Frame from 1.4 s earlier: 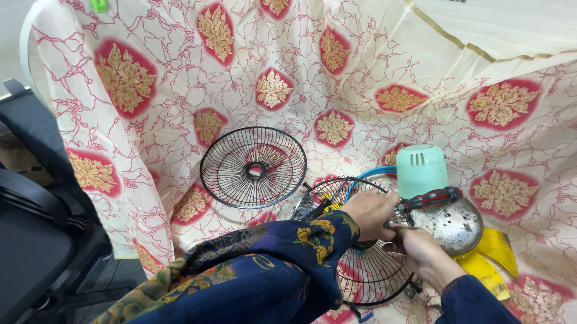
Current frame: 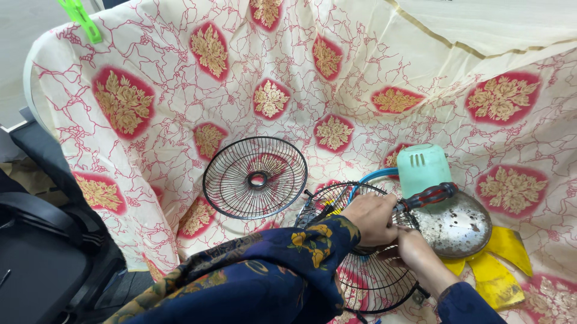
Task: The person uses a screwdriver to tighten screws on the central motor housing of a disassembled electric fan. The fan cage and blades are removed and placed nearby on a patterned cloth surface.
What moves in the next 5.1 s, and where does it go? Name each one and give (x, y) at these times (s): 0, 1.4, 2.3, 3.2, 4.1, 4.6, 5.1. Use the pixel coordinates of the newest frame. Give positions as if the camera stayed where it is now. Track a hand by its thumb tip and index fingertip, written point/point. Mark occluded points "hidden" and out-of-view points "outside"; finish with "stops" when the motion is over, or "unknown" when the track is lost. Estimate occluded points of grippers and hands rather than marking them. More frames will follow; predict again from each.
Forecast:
red and black screwdriver: (424, 197) (413, 210) (408, 207) (408, 202) (403, 199) (407, 199) (407, 204)
left hand: (394, 229)/(387, 210) (403, 224)/(385, 219) (396, 216)/(382, 215) (376, 217)/(383, 222) (390, 209)/(376, 211) (395, 209)/(379, 211) (396, 207)/(379, 211)
right hand: (397, 232)/(382, 235) (391, 227)/(379, 234) (390, 235)/(391, 224) (391, 232)/(399, 227) (388, 229)/(386, 214) (386, 228)/(388, 223) (388, 231)/(390, 227)

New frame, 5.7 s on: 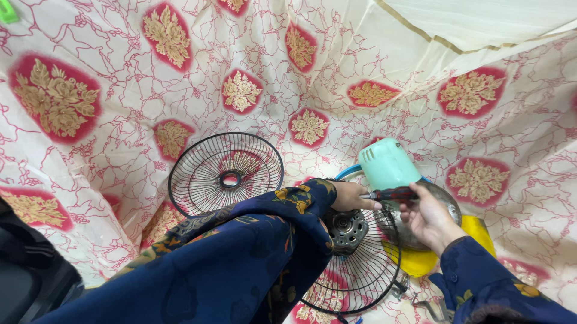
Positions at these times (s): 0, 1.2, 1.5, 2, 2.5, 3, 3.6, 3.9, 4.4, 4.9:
red and black screwdriver: (390, 194) (405, 185) (394, 186) (381, 191) (383, 185) (387, 186) (402, 189) (407, 188) (399, 189) (404, 193)
left hand: (378, 206)/(363, 199) (378, 205)/(366, 216) (374, 205)/(366, 218) (364, 203)/(361, 216) (362, 200)/(360, 213) (365, 198)/(362, 212) (365, 199)/(364, 212) (366, 201)/(364, 213) (353, 205)/(363, 216) (355, 204)/(361, 215)
right hand: (412, 184)/(404, 192) (411, 174)/(424, 158) (396, 177)/(403, 147) (382, 174)/(370, 162) (389, 162)/(379, 138) (395, 167)/(382, 156) (412, 170)/(401, 156) (418, 168)/(404, 156) (410, 165)/(399, 157) (409, 173)/(413, 160)

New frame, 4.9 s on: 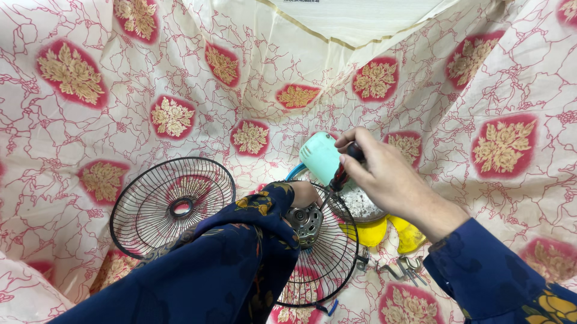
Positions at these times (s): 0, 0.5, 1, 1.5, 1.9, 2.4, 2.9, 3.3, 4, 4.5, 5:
red and black screwdriver: (342, 175) (347, 174) (335, 175) (326, 169) (329, 168) (324, 168) (323, 169) (316, 172) (330, 165) (320, 170) (327, 165)
left hand: (311, 200)/(319, 208) (334, 204)/(314, 211) (333, 207)/(313, 209) (331, 202)/(312, 202) (331, 201)/(310, 202) (327, 197)/(314, 198) (327, 197)/(314, 195) (326, 196)/(315, 192) stops
right hand: (341, 156)/(342, 145) (351, 153)/(355, 142) (337, 157)/(331, 145) (322, 142)/(312, 142) (320, 143)/(328, 147) (312, 144)/(323, 149) (313, 142)/(321, 145) (311, 151)/(306, 148) (324, 138)/(323, 134) (307, 145)/(325, 147) (313, 140)/(322, 142)

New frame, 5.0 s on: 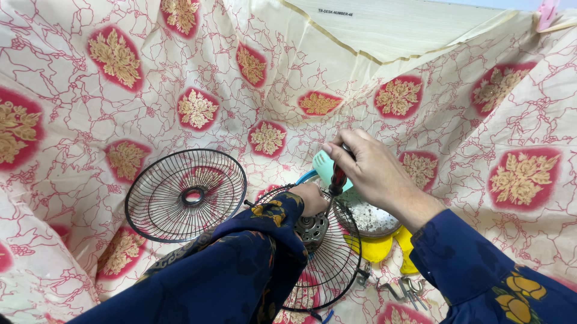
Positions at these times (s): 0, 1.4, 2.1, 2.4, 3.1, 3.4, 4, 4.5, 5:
left hand: (329, 205)/(320, 204) (329, 209)/(320, 207) (330, 209)/(323, 209) (332, 207)/(324, 206) (334, 202)/(326, 205) (338, 205)/(324, 209) stops
right hand: (328, 149)/(337, 152) (342, 156)/(341, 155) (340, 155)/(356, 162) (344, 157)/(345, 160) (341, 155)/(342, 158) (339, 158)/(332, 156) (335, 156)/(345, 161) (330, 153)/(335, 154) (333, 148)/(329, 146)

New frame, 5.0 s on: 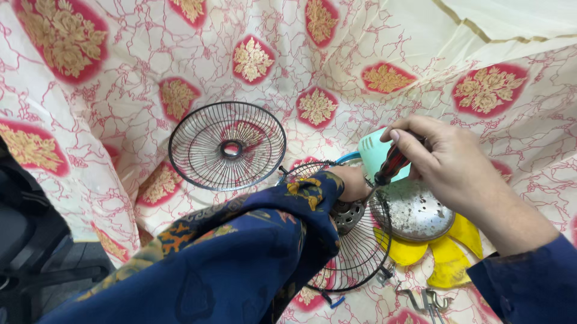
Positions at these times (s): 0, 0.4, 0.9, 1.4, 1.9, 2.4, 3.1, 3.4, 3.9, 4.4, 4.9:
red and black screwdriver: (390, 167) (388, 173) (399, 174) (401, 168) (399, 166) (402, 166) (400, 166) (406, 164) (400, 163) stops
left hand: (379, 203)/(356, 197) (376, 200)/(353, 195) (374, 199)/(353, 195) (371, 198)/(351, 196) (370, 197)/(353, 196) (370, 197)/(352, 196) (374, 196)/(355, 196) (369, 196)/(354, 196) (366, 196)/(354, 195) (370, 196)/(358, 194) (373, 197)/(357, 193)
right hand: (397, 138)/(392, 135) (389, 159)/(380, 149) (410, 147)/(401, 147) (415, 146)/(393, 137) (412, 140)/(394, 133) (411, 134)/(394, 131) (407, 135)/(394, 131) (416, 131)/(399, 128) (409, 125)/(389, 120) (409, 135)/(389, 128) (410, 137)/(386, 132)

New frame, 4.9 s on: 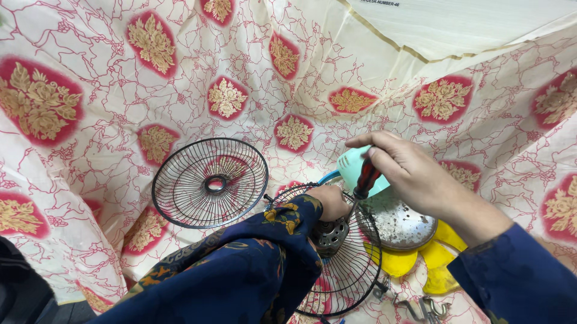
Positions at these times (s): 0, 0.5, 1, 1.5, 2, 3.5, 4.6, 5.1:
red and black screwdriver: (366, 179) (367, 180) (365, 180) (366, 182) (371, 182) (364, 190) (362, 192) (357, 186)
left hand: (353, 209)/(338, 207) (350, 209)/(338, 209) (353, 207)/(342, 209) (339, 198)/(331, 200) (351, 251)/(334, 196) (350, 253)/(332, 199) (360, 221)/(344, 195) (352, 215)/(346, 210)
right hand: (369, 151)/(348, 149) (366, 151)/(353, 148) (365, 150)/(351, 146) (364, 152)/(365, 157) (358, 158)/(374, 164) (362, 163)/(354, 162) (364, 164)/(347, 164) (358, 175)/(344, 156)

